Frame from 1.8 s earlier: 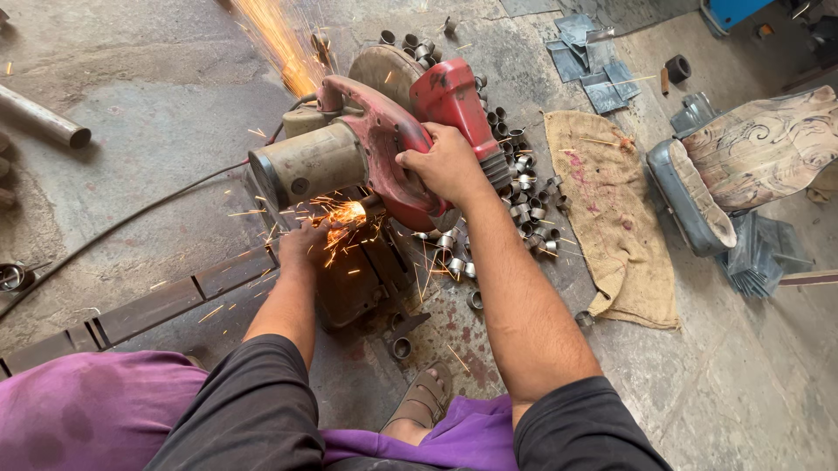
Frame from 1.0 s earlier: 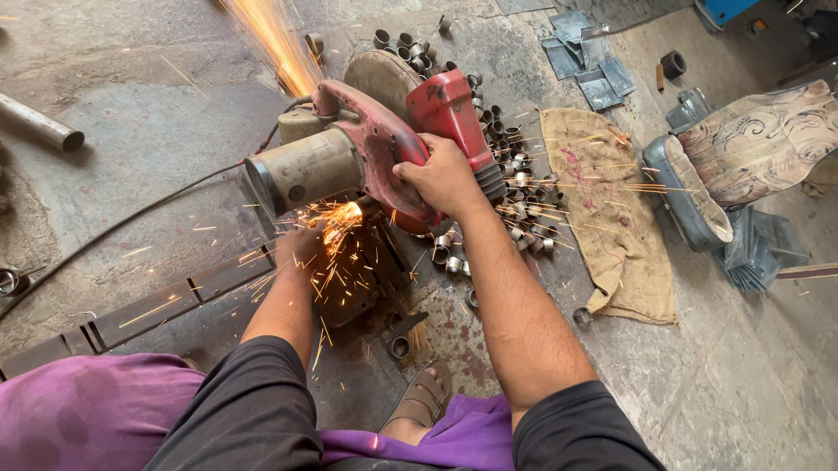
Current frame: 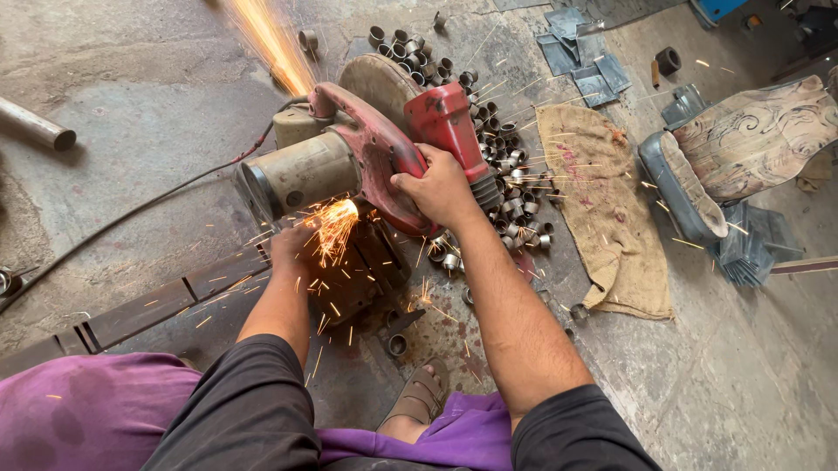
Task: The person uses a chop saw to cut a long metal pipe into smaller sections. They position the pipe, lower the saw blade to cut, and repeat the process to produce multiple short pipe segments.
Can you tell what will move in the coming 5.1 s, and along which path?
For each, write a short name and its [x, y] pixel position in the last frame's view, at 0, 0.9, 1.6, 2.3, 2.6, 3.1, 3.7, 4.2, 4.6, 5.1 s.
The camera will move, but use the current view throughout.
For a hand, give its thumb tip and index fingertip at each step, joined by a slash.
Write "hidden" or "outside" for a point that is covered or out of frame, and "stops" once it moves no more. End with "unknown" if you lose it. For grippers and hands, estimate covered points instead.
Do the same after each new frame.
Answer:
red chop saw: [378, 154] [379, 158] [378, 160] [378, 160] [376, 152] [359, 88] [355, 82] [353, 91] [351, 101] [352, 118]
red-handled pliers: hidden hidden hidden [329, 228] [333, 223] [329, 211] [350, 226] [340, 213] stops
short metal pipe piece: [352, 208] hidden hidden hidden hidden [349, 180] [380, 203] [369, 192] stops
left hand: [320, 229]/[312, 226] [316, 242]/[318, 223] [315, 235]/[316, 221] [335, 234]/[317, 225] [338, 231]/[319, 222] [326, 218]/[305, 218] [347, 235]/[330, 223] [339, 223]/[322, 213] stops
right hand: [395, 179]/[400, 159] [396, 188]/[402, 164] [396, 192]/[403, 167] [400, 197]/[406, 177] [395, 183]/[400, 163] [366, 55]/[381, 55] [363, 52]/[372, 50] [362, 65]/[370, 63] [362, 82]/[372, 75] [372, 107]/[377, 104]

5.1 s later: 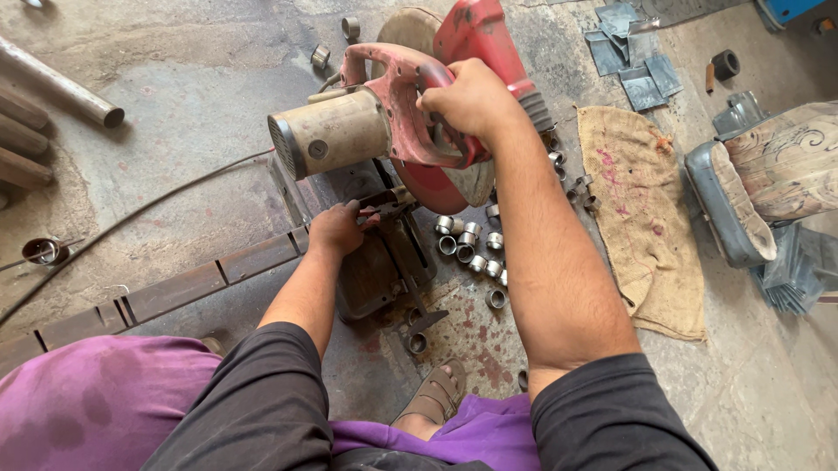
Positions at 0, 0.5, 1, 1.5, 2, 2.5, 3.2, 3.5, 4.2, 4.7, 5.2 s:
red chop saw: [403, 115] [405, 118] [403, 108] [401, 107] [403, 113] [403, 119] [398, 88] [398, 94] [404, 120] [399, 117] [399, 91]
right hand: [426, 105]/[430, 102] [427, 116]/[434, 113] [425, 100]/[428, 96] [422, 98]/[427, 92] [427, 106]/[431, 102] [426, 116]/[433, 113] [416, 59]/[421, 48] [416, 70]/[420, 59] [427, 117]/[432, 113] [423, 113]/[428, 107] [416, 68]/[424, 60]

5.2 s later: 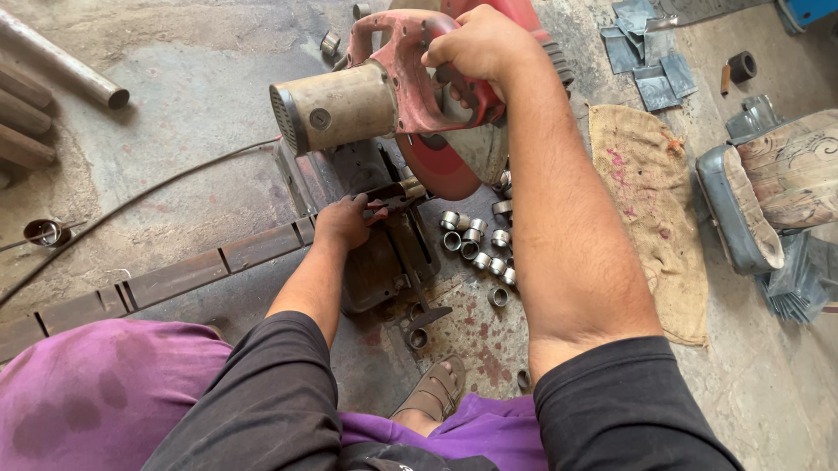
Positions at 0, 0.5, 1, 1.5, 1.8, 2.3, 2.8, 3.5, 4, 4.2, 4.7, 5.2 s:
red chop saw: [411, 86] [412, 93] [413, 106] [412, 106] [411, 106] [413, 114] [414, 115] [413, 117] stops
right hand: [430, 64]/[438, 56] [433, 74]/[441, 68] [438, 97]/[445, 92] [437, 98]/[441, 93] [436, 97]/[442, 94] [438, 112]/[443, 110] [441, 117]/[446, 115] [441, 120]/[447, 116] [442, 122]/[447, 118] [441, 123]/[448, 119] [442, 125]/[447, 121] [446, 131]/[452, 125]

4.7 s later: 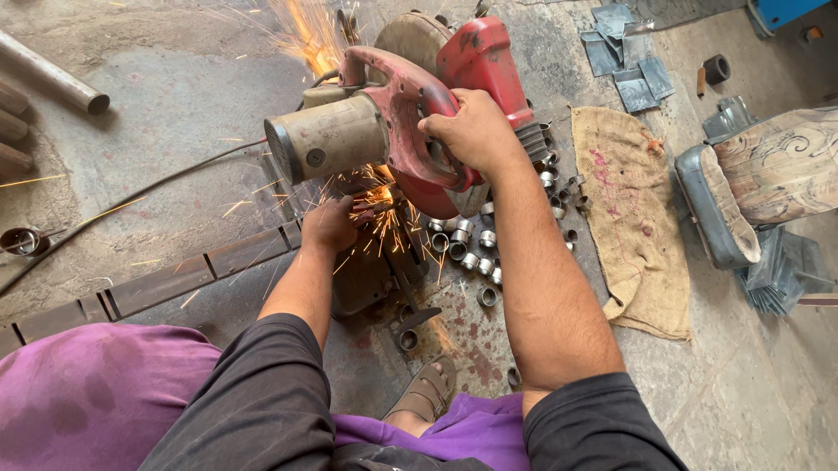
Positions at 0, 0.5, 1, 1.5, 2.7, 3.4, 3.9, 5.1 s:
red chop saw: [398, 120] [400, 123] [399, 125] [402, 128] [409, 135] [412, 139] stops
left hand: [368, 217]/[350, 210] [353, 222]/[352, 201] [360, 218]/[347, 208] [345, 223]/[349, 207] [344, 215]/[345, 206] stops
right hand: [425, 126]/[431, 122] [429, 132]/[436, 126] [427, 137]/[436, 127] [429, 143]/[438, 133] [429, 157]/[438, 144] [430, 162]/[435, 145] [429, 167]/[435, 148] [426, 176]/[435, 158]

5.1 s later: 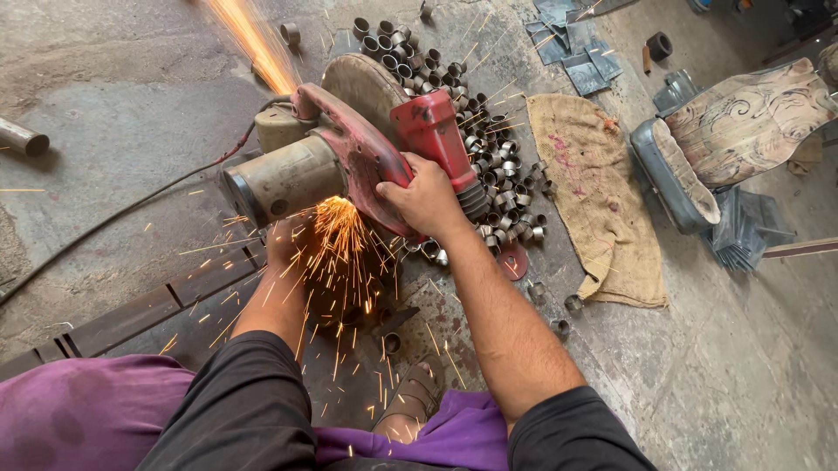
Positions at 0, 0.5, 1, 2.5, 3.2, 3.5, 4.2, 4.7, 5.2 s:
red chop saw: [361, 157] [363, 160] [362, 163] [325, 94] [323, 98] [326, 101] [337, 104] [377, 102] [383, 92]
red-handled pliers: hidden hidden hidden [368, 241] [394, 261] [400, 262] [369, 281] [280, 290] [261, 321]
short metal pipe piece: hidden hidden hidden [393, 220] [405, 239] [405, 239] hidden hidden hidden
left hand: [313, 226]/[313, 219] [315, 226]/[315, 218] [330, 230]/[326, 223] [366, 246]/[357, 242] [381, 289]/[382, 271] [386, 291]/[400, 272] [357, 289]/[350, 291] [259, 307]/[264, 304] [222, 241]/[224, 234]
right hand: [380, 187]/[388, 167] [383, 191]/[390, 171] [383, 197]/[391, 179] [334, 56]/[347, 55] [336, 62]/[345, 61] [334, 63]/[341, 59] [353, 60]/[366, 59] [391, 66]/[401, 61] [410, 55]/[414, 50]

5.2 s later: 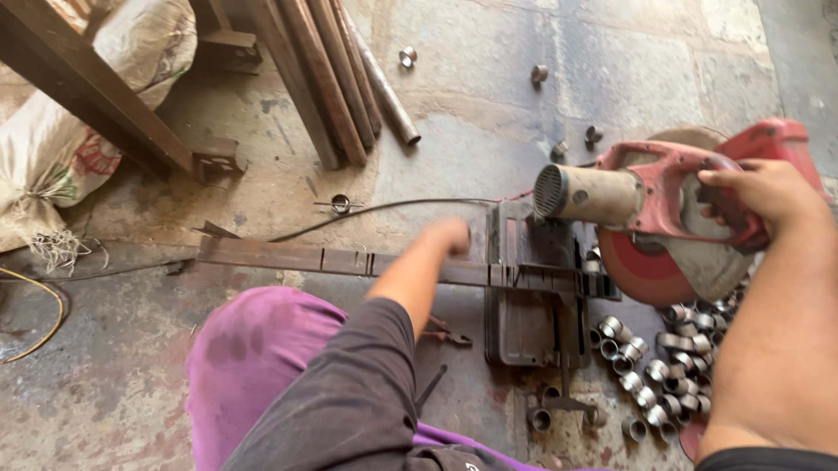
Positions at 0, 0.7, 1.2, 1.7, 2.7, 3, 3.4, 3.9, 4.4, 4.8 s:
red chop saw: [659, 199] [675, 202] [678, 199] [675, 205] [691, 201] [693, 197] [684, 197] [675, 196] [665, 197] [667, 194]
long steel pipe: [293, 84] [281, 14] outside outside [405, 215] [388, 235] [382, 257] stops
left hand: [459, 251]/[461, 248] [311, 22]/[259, 14] [317, 25]/[283, 5] [387, 106]/[384, 68] [341, 205]/[359, 201] [359, 240]/[367, 234] [388, 274]/[392, 258] [385, 269]/[389, 264] [399, 275]/[409, 261] [405, 282]/[415, 252]
right hand: [705, 179]/[707, 177] [730, 187]/[728, 193] [726, 177]/[728, 181] [715, 168]/[739, 165] [757, 152]/[752, 150] [757, 140]/[758, 137] [756, 140]/[755, 138] [753, 142]/[749, 140] [743, 142]/[744, 140] [744, 141]/[744, 140]

